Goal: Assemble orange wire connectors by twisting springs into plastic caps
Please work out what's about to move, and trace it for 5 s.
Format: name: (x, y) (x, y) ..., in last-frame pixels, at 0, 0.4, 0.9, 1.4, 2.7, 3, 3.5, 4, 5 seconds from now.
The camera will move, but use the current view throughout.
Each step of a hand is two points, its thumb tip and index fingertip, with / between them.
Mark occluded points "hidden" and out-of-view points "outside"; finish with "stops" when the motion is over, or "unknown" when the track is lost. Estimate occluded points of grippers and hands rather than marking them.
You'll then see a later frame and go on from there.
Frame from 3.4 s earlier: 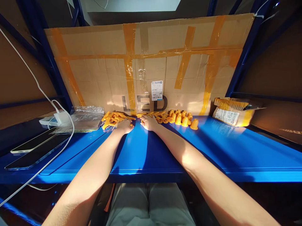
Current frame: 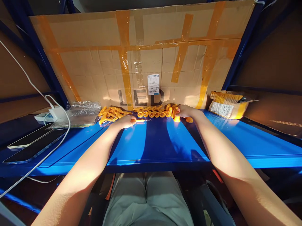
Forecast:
orange plastic cap: (177, 113) (168, 117) (163, 116) (157, 121) (153, 118) stops
right hand: (174, 117)/(177, 116) (166, 123)/(169, 122) (165, 121)/(163, 118) (159, 123)/(154, 121) (153, 122)/(151, 117) (153, 118)/(158, 119) (153, 120)/(157, 120) (154, 111)/(158, 125) (155, 113)/(158, 122)

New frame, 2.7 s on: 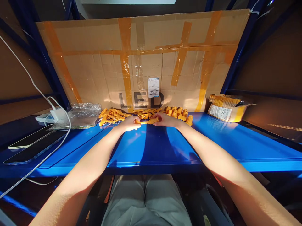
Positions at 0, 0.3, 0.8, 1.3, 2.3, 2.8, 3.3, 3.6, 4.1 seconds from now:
left hand: (139, 126)/(140, 124) (139, 127)/(140, 124) (139, 126)/(140, 124) (140, 126)/(141, 123) (140, 126)/(141, 122) (139, 126)/(140, 123) (139, 126)/(140, 123) (140, 126)/(141, 123) (145, 125)/(142, 122)
right hand: (153, 124)/(151, 119) (153, 120)/(158, 121) (153, 123)/(157, 122) (154, 114)/(158, 127) (155, 115)/(158, 125) (153, 124)/(157, 122) (152, 116)/(157, 125) stops

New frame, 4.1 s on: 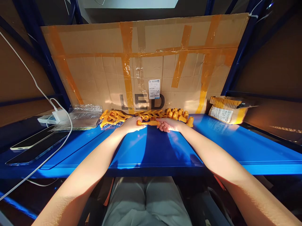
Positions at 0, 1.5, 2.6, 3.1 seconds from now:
orange connector stem with spring: (143, 124) (159, 112) hidden hidden
orange plastic cap: (153, 123) (166, 114) hidden hidden
right hand: (153, 118)/(157, 127) (167, 116)/(164, 110) (175, 110)/(173, 106) (183, 121)/(180, 117)

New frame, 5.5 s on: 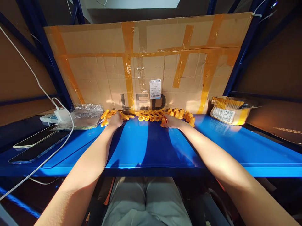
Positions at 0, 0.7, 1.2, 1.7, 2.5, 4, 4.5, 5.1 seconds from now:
orange connector stem with spring: (124, 117) (132, 119) (141, 124) stops
orange plastic cap: (164, 121) (164, 121) (164, 120) (158, 124) (157, 124) (154, 121) (153, 123) (154, 123)
left hand: (122, 118)/(121, 115) (138, 119)/(136, 115) (138, 127)/(140, 125) (138, 127)/(140, 128) (139, 129)/(142, 126) stops
right hand: (162, 126)/(162, 121) (162, 126)/(162, 122) (163, 124)/(161, 117) (162, 125)/(158, 124) (160, 126)/(157, 124) (156, 123)/(153, 120) (152, 122)/(156, 120) (154, 120)/(158, 126)

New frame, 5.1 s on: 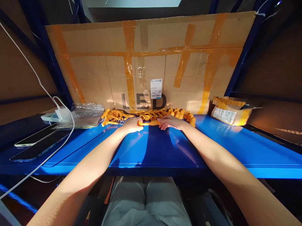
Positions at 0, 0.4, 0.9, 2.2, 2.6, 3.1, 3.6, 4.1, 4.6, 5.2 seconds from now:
left hand: (141, 128)/(143, 125) (141, 128)/(143, 124) (141, 128)/(143, 124) (147, 126)/(143, 123) stops

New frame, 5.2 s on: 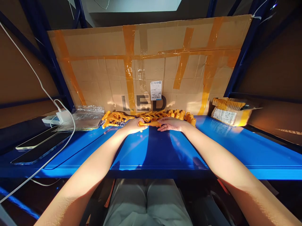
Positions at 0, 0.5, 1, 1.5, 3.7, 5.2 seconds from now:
orange connector stem with spring: (144, 124) (145, 124) (155, 110) (157, 102) hidden hidden
orange plastic cap: (155, 124) (156, 124) (165, 110) (164, 107) hidden hidden
orange connector stem with spring: hidden hidden hidden hidden (118, 119) (135, 127)
orange plastic cap: hidden hidden hidden hidden (177, 119) (169, 125)
left hand: (147, 127)/(145, 124) (148, 127)/(145, 124) (147, 121)/(144, 113) (145, 127)/(145, 130) (121, 124)/(118, 117) (136, 128)/(133, 127)
right hand: (158, 122)/(157, 123) (158, 119)/(158, 121) (168, 108)/(169, 107) (163, 108)/(159, 106) (174, 123)/(172, 116) (172, 123)/(168, 120)

